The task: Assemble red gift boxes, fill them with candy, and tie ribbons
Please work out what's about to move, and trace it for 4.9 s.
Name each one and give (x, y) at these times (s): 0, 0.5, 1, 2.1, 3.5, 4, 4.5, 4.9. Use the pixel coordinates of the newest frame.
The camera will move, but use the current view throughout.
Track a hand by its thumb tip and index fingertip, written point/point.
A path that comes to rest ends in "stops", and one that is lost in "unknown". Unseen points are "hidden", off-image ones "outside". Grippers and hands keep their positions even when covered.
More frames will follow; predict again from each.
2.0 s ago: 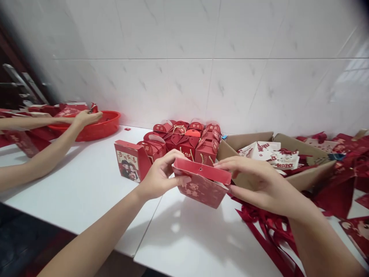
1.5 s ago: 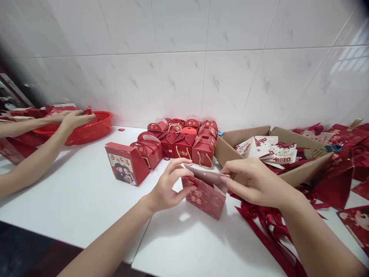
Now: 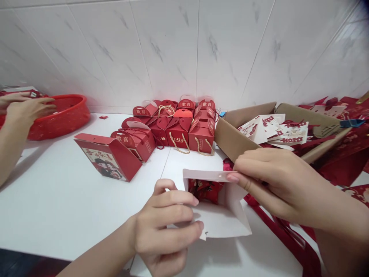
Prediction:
red gift box with gold characters: (213, 204) (213, 203) (211, 200) (199, 186) (218, 195) (221, 191) stops
left hand: (179, 237)/(203, 235) (184, 241)/(204, 237) (183, 232)/(202, 232) (184, 176)/(177, 155) (196, 192)/(209, 190) (195, 200)/(214, 199) (193, 199)/(210, 197) (192, 201)/(209, 199)
right hand: (233, 176)/(256, 190) (233, 176)/(261, 188) (230, 177)/(257, 188) (218, 176)/(209, 162) (348, 114)/(332, 107) (338, 136)/(315, 129) (297, 130)/(303, 143) (308, 120)/(301, 118)

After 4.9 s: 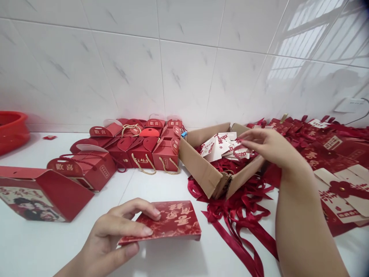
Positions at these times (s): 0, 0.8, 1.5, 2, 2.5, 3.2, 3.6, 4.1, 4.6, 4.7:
red gift box with gold characters: (167, 222) (165, 215) (148, 243) stops
short dark red ribbon strap: hidden (230, 154) (195, 242) outside outside hidden hidden outside (178, 215) (178, 214)
small gold fastener pin: hidden hidden hidden hidden hidden hidden hidden (177, 210) (169, 204) hidden
left hand: (134, 242)/(152, 235) (149, 209)/(156, 194) (153, 232)/(162, 239) outside (177, 270)/outside unknown
right hand: (242, 144)/(239, 141) (254, 143)/(256, 140) (227, 206)/(228, 220) (221, 245)/(202, 236) (193, 242)/(177, 255) (196, 264)/outside (204, 264)/outside (192, 223)/(174, 223) (183, 214)/(169, 213) (179, 209)/(174, 211)

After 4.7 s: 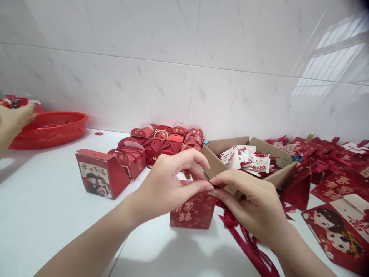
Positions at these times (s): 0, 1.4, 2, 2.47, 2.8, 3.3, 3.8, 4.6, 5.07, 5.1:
short dark red ribbon strap: (216, 192) hidden (214, 201) (206, 191) (204, 192) (213, 189) (206, 194) (208, 193) (212, 196) (212, 198)
small gold fastener pin: hidden hidden hidden hidden hidden (205, 188) hidden hidden (194, 197) (194, 197)
left hand: (210, 186)/(206, 173) (178, 191)/(183, 195) (195, 190)/(183, 200) (194, 197)/(191, 203) (199, 198)/(191, 205) (201, 193)/(194, 200) (190, 193)/(186, 201) (186, 184)/(187, 191) (188, 195)/(186, 202) (188, 196)/(186, 203)
right hand: (215, 190)/(213, 190) (222, 210)/(220, 225) (217, 197)/(215, 207) (209, 191)/(203, 198) (210, 189)/(202, 194) (209, 192)/(216, 197) (199, 196)/(207, 201) (225, 197)/(222, 194) (231, 195)/(237, 200) (232, 195)/(237, 201)

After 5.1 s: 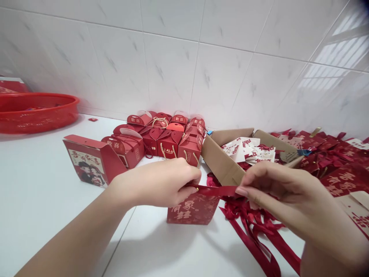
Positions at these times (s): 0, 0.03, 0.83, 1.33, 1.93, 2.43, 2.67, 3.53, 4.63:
red gift box with gold characters: (193, 205) (193, 206) (196, 214) (206, 229) (202, 226) (202, 223) (202, 223) (202, 224) (200, 181)
short dark red ribbon strap: (218, 191) (219, 193) (222, 185) (222, 207) (221, 200) (220, 199) (219, 199) (216, 197) (223, 199)
small gold fastener pin: (197, 190) (197, 191) (202, 198) (203, 215) (202, 208) (203, 203) (203, 203) (204, 202) hidden
left hand: (190, 188)/(188, 195) (190, 189)/(188, 197) (192, 197)/(188, 201) (194, 209)/(187, 222) (194, 204)/(194, 214) (193, 200)/(185, 206) (193, 198)/(187, 206) (193, 198)/(187, 203) (211, 183)/(211, 179)
right hand: (243, 191)/(249, 196) (243, 191)/(249, 198) (239, 169)/(243, 167) (218, 194)/(207, 192) (213, 197)/(208, 198) (218, 199)/(205, 202) (218, 198)/(207, 203) (211, 199)/(208, 202) (224, 182)/(212, 185)

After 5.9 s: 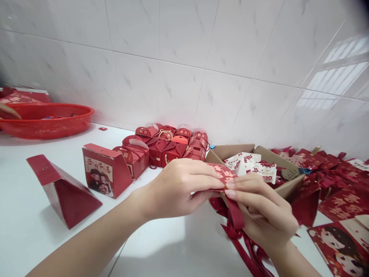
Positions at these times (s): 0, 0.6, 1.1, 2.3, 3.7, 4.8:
red gift box with gold characters: (219, 179) (215, 193) (215, 198) (211, 209) outside outside
short dark red ribbon strap: (235, 212) (232, 192) (232, 187) (239, 182) outside hidden
left hand: (219, 190)/(225, 192) (212, 181)/(214, 187) (210, 183)/(214, 187) (221, 182)/(216, 178) (213, 175)/(219, 168) outside/(150, 272)
right hand: (234, 195)/(227, 197) (217, 192)/(216, 186) (218, 188)/(218, 184) (222, 183)/(223, 176) outside (347, 250)/(358, 230)

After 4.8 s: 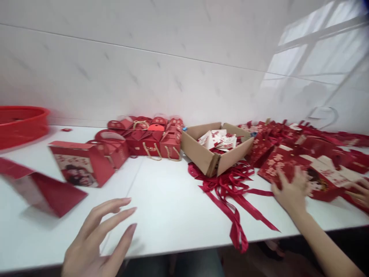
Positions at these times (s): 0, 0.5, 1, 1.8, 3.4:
red gift box with gold characters: (283, 167) (255, 157) stops
red gift box with gold characters: (43, 190) (43, 190) (143, 181) (183, 171) (185, 187)
left hand: (127, 229)/(133, 217) (38, 197)/outside (153, 193)/(124, 144) (188, 182)/(184, 164) (166, 197)/(181, 183)

